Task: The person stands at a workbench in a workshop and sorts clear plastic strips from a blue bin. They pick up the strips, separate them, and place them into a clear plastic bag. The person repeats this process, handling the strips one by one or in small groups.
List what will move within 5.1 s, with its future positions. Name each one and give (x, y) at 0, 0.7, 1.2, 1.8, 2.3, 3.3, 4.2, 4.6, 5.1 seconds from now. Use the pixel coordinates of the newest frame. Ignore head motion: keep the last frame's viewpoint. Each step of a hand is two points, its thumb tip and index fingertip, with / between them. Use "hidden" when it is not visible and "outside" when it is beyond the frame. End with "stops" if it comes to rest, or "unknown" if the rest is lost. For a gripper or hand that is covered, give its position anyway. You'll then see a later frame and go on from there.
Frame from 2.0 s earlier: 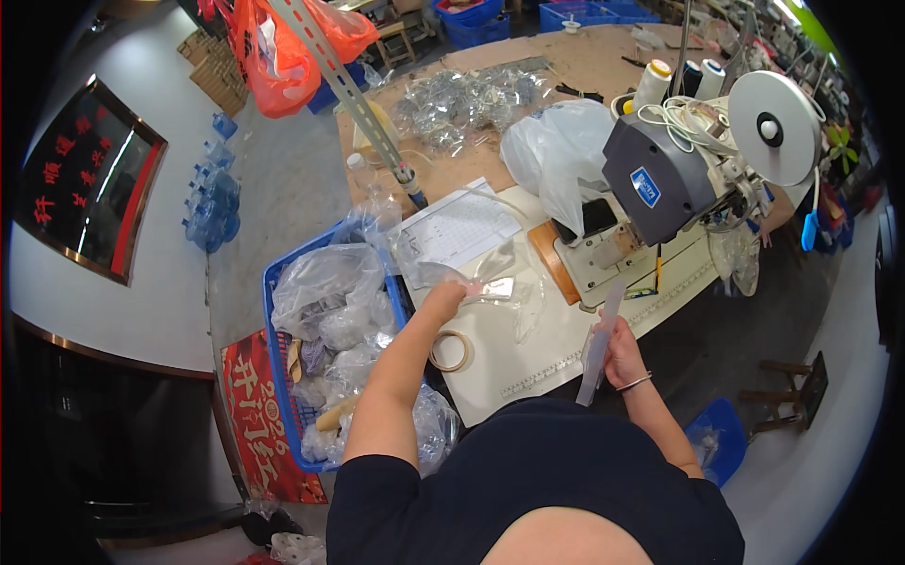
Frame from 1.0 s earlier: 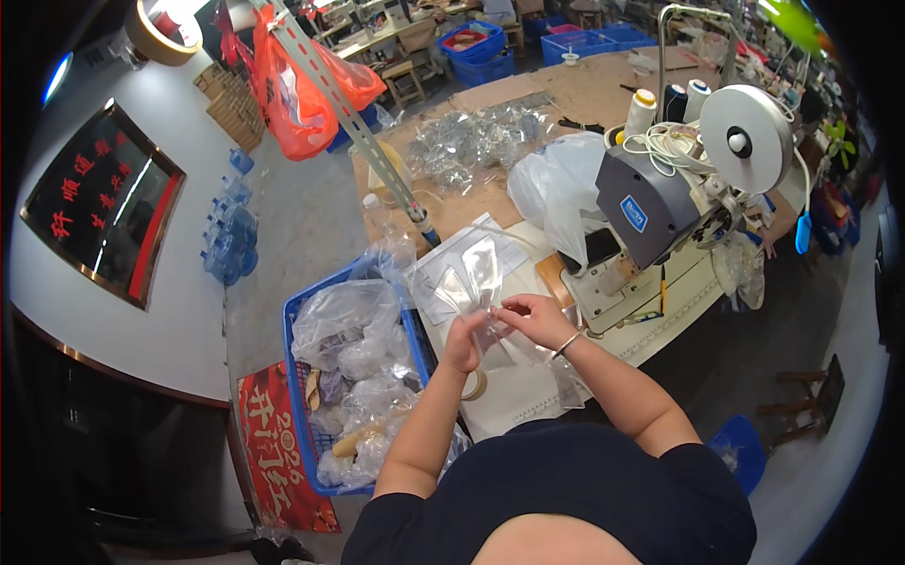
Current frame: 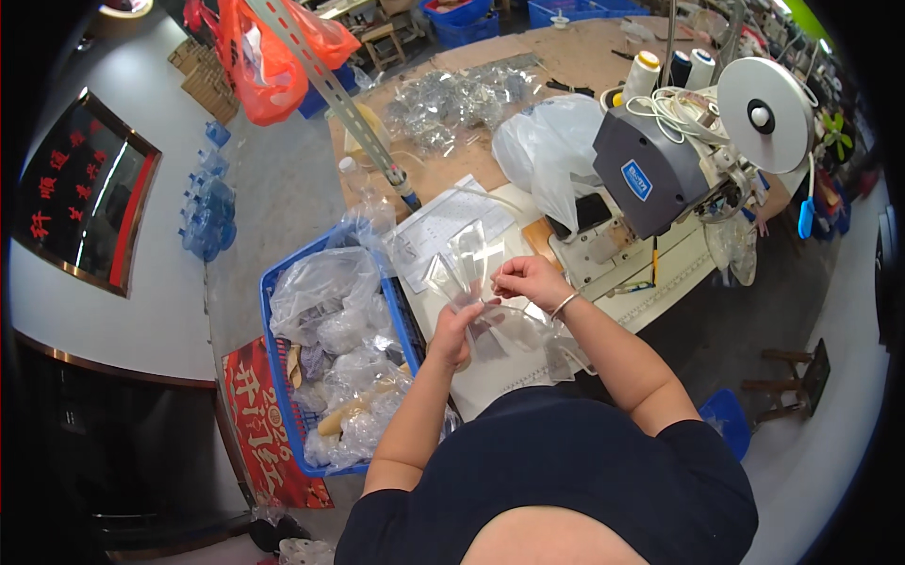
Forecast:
clear plastic cross-shaped cutout stack: (563, 353) (556, 338) (539, 326) (517, 313) (537, 343) (532, 328) (501, 337) (507, 334) (509, 331)
clear plastic cross-shaped cutout stack: (477, 304) (447, 278) (439, 286) stops
left hand: (479, 306)/(483, 283) (474, 295)/(451, 281) (539, 338)/(533, 321) (511, 303)/(520, 289) (532, 336)/(533, 327) (527, 344)/(521, 328) (495, 335)/(490, 320) (503, 338)/(493, 320) (513, 340)/(496, 319)
right hand: (498, 278)/(495, 280) (560, 361)/(573, 343) (552, 347)/(552, 330) (552, 273)/(540, 261) (571, 343)/(567, 343) (581, 322)/(578, 315) (539, 326)/(533, 324) (544, 341)/(539, 331) (506, 283)/(509, 272)

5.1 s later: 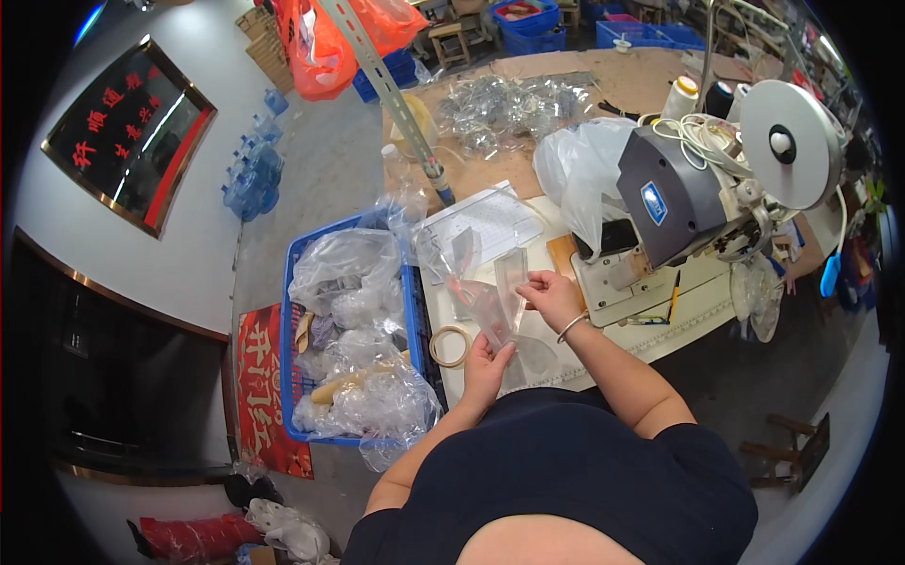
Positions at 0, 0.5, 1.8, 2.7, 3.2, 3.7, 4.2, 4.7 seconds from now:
clear plastic cross-shaped cutout stack: (508, 333) (500, 330) (570, 318) (536, 372) (548, 351) (511, 332) (486, 321) (478, 314)
left hand: (513, 346)/(502, 322) (500, 337)/(495, 325) (540, 348)/(545, 322) (522, 389)/(520, 382) (549, 364)/(543, 351) (522, 344)/(509, 317) (500, 331)/(480, 306) (489, 321)/(467, 300)
right hand: (518, 289)/(524, 279) (531, 284)/(532, 283) (596, 320)/(597, 311) (592, 385)/(585, 382) (583, 355)/(579, 346) (556, 340)/(560, 324) (530, 332)/(540, 306) (531, 322)/(539, 290)

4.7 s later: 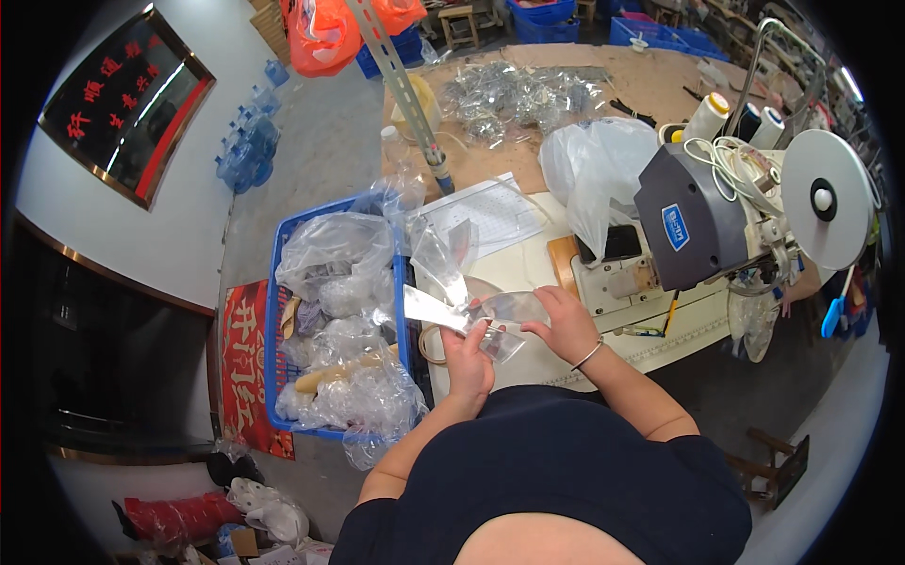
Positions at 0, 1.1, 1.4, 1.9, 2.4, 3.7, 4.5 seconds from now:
left hand: (484, 325)/(461, 300) (471, 330)/(455, 319) (472, 329)/(453, 314) (477, 334)/(458, 316) (483, 330)/(462, 308) (491, 335)/(471, 309) (491, 337)/(474, 313)
right hand: (527, 328)/(538, 295) (509, 332)/(511, 309) (537, 308)/(539, 289) (538, 314)/(543, 305) (537, 305)/(541, 310) (539, 302)/(533, 308) (545, 316)/(550, 314)

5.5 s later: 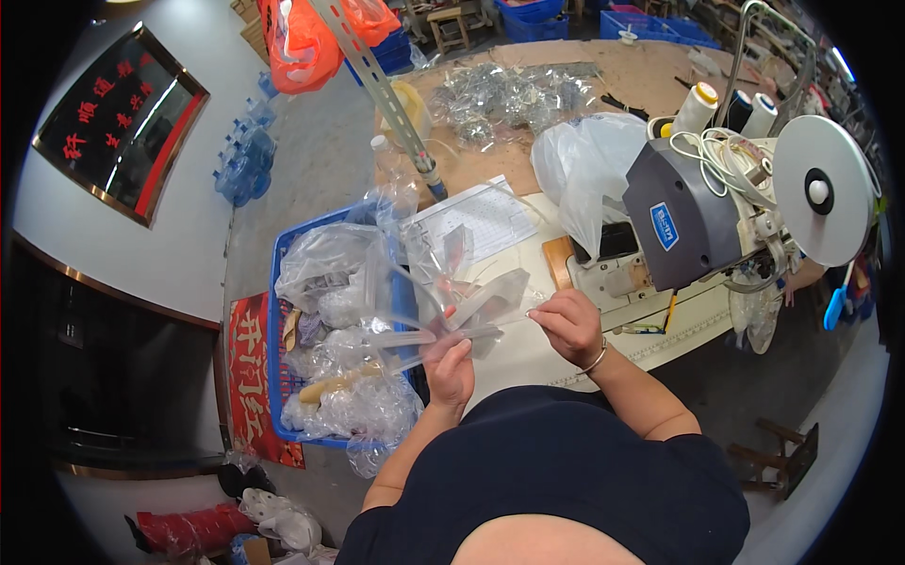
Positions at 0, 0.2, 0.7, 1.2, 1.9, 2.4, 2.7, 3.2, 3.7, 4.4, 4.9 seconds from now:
clear plastic cross-shaped cutout stack: (444, 332) (436, 334) (486, 329) (533, 352) (513, 346) (505, 338) (504, 338) (524, 334) (522, 333) (510, 338) (544, 340)
left hand: (467, 346)/(444, 308) (457, 354)/(428, 315) (481, 340)/(479, 324) (518, 343)/(510, 318) (506, 343)/(513, 333) (496, 334)/(502, 327) (493, 332)/(501, 325) (521, 336)/(522, 331) (520, 338)/(524, 327) (518, 341)/(503, 321) (495, 345)/(498, 336)
right hand: (542, 317)/(539, 314) (544, 324)/(540, 323) (526, 294)/(531, 286) (552, 306)/(540, 306) (546, 296)/(530, 299) (527, 288)/(514, 289) (528, 287)/(513, 288) (544, 300)/(535, 295) (537, 292)/(528, 292) (521, 369)/(517, 310) (544, 356)/(544, 302)

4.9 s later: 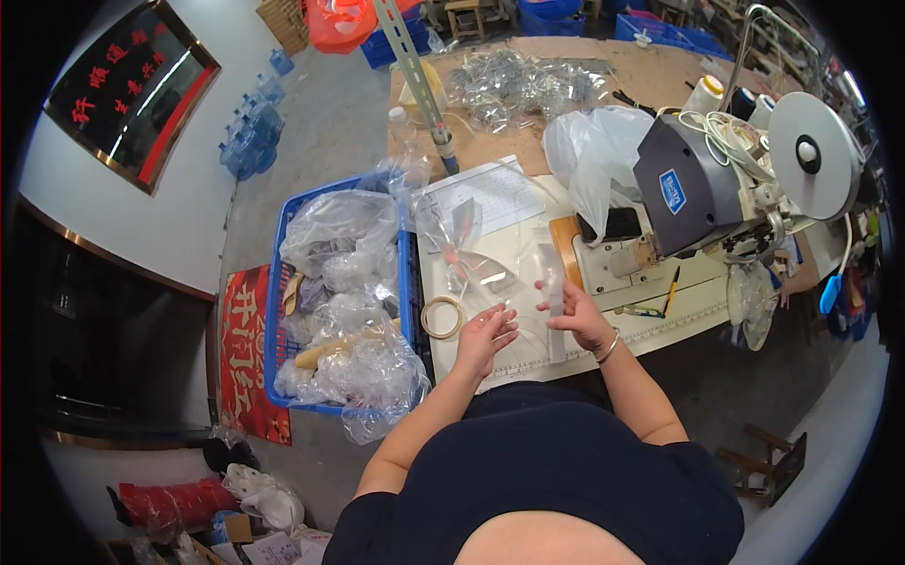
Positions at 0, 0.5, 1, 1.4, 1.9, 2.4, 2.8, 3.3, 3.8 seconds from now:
clear plastic cross-shaped cutout stack: (553, 304) (568, 325) (567, 311) stops
thin clear plastic trim strip: (506, 314) (443, 316) (452, 328) (471, 320) (489, 313) (484, 281) (493, 282) (494, 286) (492, 297)
left hand: (501, 313)/(503, 306) (452, 321)/(454, 304) (448, 326)/(452, 314) (459, 315)/(464, 305) (472, 308)/(475, 295) (500, 310)/(487, 273) (499, 302)/(496, 276) (478, 288)/(497, 280) (479, 292)/(493, 292)
right hand: (550, 325)/(551, 274) (559, 326)/(560, 298) (505, 323)/(498, 327) (523, 331)/(518, 328) (527, 320)/(528, 315) (482, 282)/(485, 259) (493, 278)/(493, 254) (496, 300)/(491, 260) (500, 312)/(497, 277)

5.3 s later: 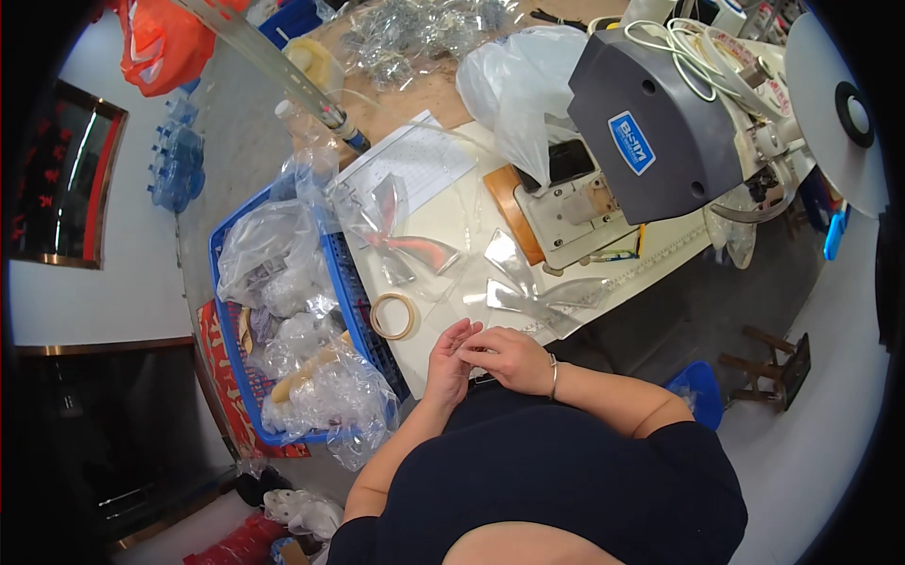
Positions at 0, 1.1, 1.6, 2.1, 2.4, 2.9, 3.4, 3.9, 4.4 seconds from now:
clear plastic cross-shaped cutout stack: (537, 301) (537, 301) (537, 301) (537, 301) (537, 301) (519, 316) (487, 334) (366, 367) (298, 425)
thin clear plastic trim strip: hidden (466, 279) (463, 270) (584, 261) (554, 269) hidden hidden hidden hidden
left hand: (470, 342)/(467, 321) (460, 298)/(466, 282) (459, 290)/(462, 275) (474, 288)/(472, 268) (521, 299)/(525, 296) (531, 310)/(533, 316) (507, 295)/(510, 286) (452, 293)/(399, 263) (450, 336)/(358, 288)
right hand: (485, 364)/(465, 356) (463, 269)/(467, 264) (461, 262)/(464, 254) (593, 251)/(588, 246) (564, 278)/(570, 259) (542, 312)/(556, 288) (517, 301)/(526, 302) (475, 276)/(472, 259) (422, 297)/(406, 288)

